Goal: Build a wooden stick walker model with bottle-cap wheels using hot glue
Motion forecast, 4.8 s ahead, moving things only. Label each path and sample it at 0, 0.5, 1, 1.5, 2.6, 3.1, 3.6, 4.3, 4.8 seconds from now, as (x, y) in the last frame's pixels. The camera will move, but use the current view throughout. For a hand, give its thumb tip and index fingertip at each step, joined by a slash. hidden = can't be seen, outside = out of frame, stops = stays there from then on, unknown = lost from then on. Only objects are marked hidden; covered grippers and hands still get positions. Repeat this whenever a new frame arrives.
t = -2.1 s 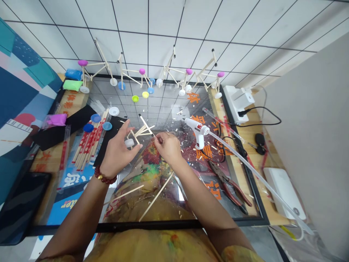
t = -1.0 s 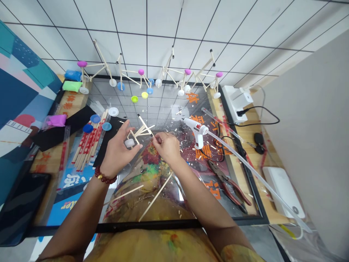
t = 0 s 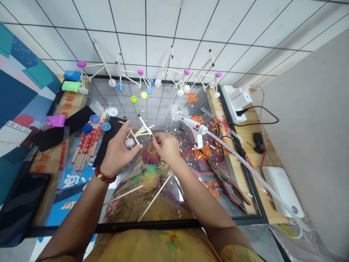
left hand: (141, 146)/(130, 121) (142, 146)/(130, 121) (141, 146)/(131, 120) (141, 144)/(129, 120) (143, 145)/(131, 120) (142, 146)/(132, 121) (143, 147)/(133, 122) (144, 148)/(134, 121) (115, 135)/(106, 116)
right hand: (155, 139)/(154, 139) (156, 136)/(156, 138) (156, 137)/(155, 138) (156, 137)/(156, 138) (157, 136)/(157, 138) (156, 137)/(156, 139) (155, 138)/(156, 138) (154, 139)/(156, 137) (174, 136)/(169, 138)

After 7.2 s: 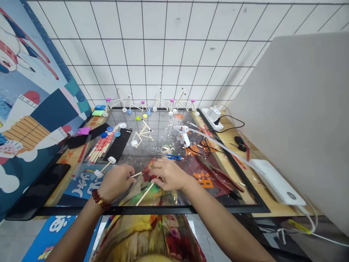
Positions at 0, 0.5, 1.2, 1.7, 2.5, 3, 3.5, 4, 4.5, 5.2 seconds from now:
long wooden stick: (149, 189) (149, 185) (150, 165) (145, 200) (146, 173) (143, 172) (155, 175) (146, 168) stops
medium wooden stick: (130, 178) (130, 178) (130, 178) (130, 178) (130, 178) (130, 178) (130, 178) (130, 178) (121, 180) (155, 168)
red-handled pliers: (220, 176) (220, 176) (220, 176) (220, 176) (215, 173) (220, 177) (220, 184) (220, 180) (207, 178) (183, 179)
left hand: (133, 178)/(132, 177) (133, 174)/(134, 178) (152, 167)/(153, 172) (153, 173)/(156, 179) (155, 158)/(157, 161) (154, 158)/(155, 161) (165, 177)/(171, 180) (142, 167)/(144, 163) (125, 177)/(125, 183) (162, 165)/(164, 163)
right hand: (151, 180)/(151, 177) (156, 177)/(155, 179) (170, 147)/(169, 138) (155, 162)/(156, 162) (215, 179)/(217, 177) (220, 184)/(225, 189) (211, 191)/(221, 196) (214, 186)/(223, 192) (205, 191)/(207, 196) (181, 192)/(177, 186)

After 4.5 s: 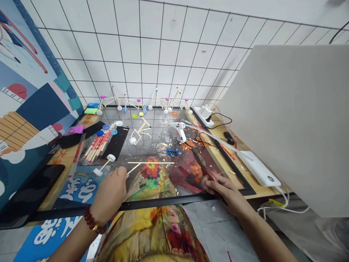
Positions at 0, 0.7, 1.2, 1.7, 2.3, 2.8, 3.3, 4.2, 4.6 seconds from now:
medium wooden stick: (123, 176) (158, 162) (158, 162) (157, 162) (154, 159) stops
red-handled pliers: (205, 168) (185, 171) (182, 169) (180, 172) (176, 168) (176, 166) (175, 167) (174, 164) (173, 161)
left hand: (127, 173)/(128, 179) (165, 159)/(165, 157) (167, 158)/(163, 160) (165, 158)/(160, 163) (162, 155)/(160, 162) (161, 154)/(159, 161) (161, 157)/(158, 163) (159, 154)/(160, 162) (158, 155)/(158, 161)
right hand: (205, 180)/(206, 185) (184, 182)/(179, 177) (182, 182)/(180, 182) (182, 182)/(185, 183) (181, 176)/(180, 175) (183, 176)/(182, 175) (183, 177)/(181, 175) (179, 169)/(177, 167) (176, 163)/(176, 164)

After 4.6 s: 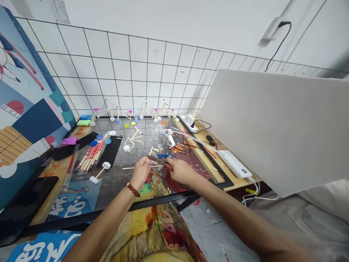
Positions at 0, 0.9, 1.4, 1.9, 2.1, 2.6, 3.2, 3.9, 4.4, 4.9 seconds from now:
medium wooden stick: (147, 162) (141, 160) (142, 163) (134, 163) (131, 164) (123, 164) stops
red-handled pliers: (164, 163) (157, 161) (161, 166) (164, 169) (163, 171) (189, 167) (194, 163) (194, 164) (192, 160) (192, 160)
short wooden stick piece: hidden hidden (149, 148) (148, 150) (147, 151) (146, 154) (151, 157) (151, 157) (149, 155) (151, 154)
left hand: (150, 159)/(151, 165) (144, 158)/(145, 162) (144, 162)/(144, 167) (141, 162)/(142, 164) (150, 155)/(151, 161) (150, 151)/(150, 151) (153, 155)/(152, 155) (154, 159)/(153, 159) (149, 155)/(149, 157) (150, 153)/(151, 154)
right hand: (167, 166)/(167, 166) (162, 163)/(163, 160) (165, 171)/(164, 167) (168, 180)/(166, 176) (169, 181)/(164, 176) (189, 175)/(190, 166) (193, 167)/(195, 159) (191, 164)/(193, 160) (150, 156)/(149, 160) (154, 156)/(151, 159)

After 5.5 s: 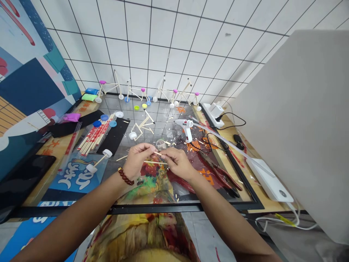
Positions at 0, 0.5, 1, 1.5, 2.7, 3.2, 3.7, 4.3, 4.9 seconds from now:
short wooden stick piece: (158, 153) (151, 145) (157, 148) (156, 147) (157, 149) stops
blue utility knife: (175, 153) (175, 153) (175, 149) (166, 150) (168, 151) (167, 152) (166, 153) (168, 150) (166, 153)
left hand: (157, 147)/(155, 150) (156, 144)/(154, 146) (161, 150)/(159, 148) (156, 150)/(155, 147) (156, 149)/(160, 150) (157, 149)/(160, 153) (157, 149)/(162, 152) (157, 150)/(158, 149) (156, 151)/(158, 151)
right hand: (162, 156)/(157, 159) (176, 144)/(175, 145) (171, 149)/(171, 147) (164, 152)/(159, 149) (166, 152)/(165, 154) (163, 155)/(162, 157) (163, 156)/(164, 159) (165, 153)/(165, 155) (163, 155)/(162, 158)

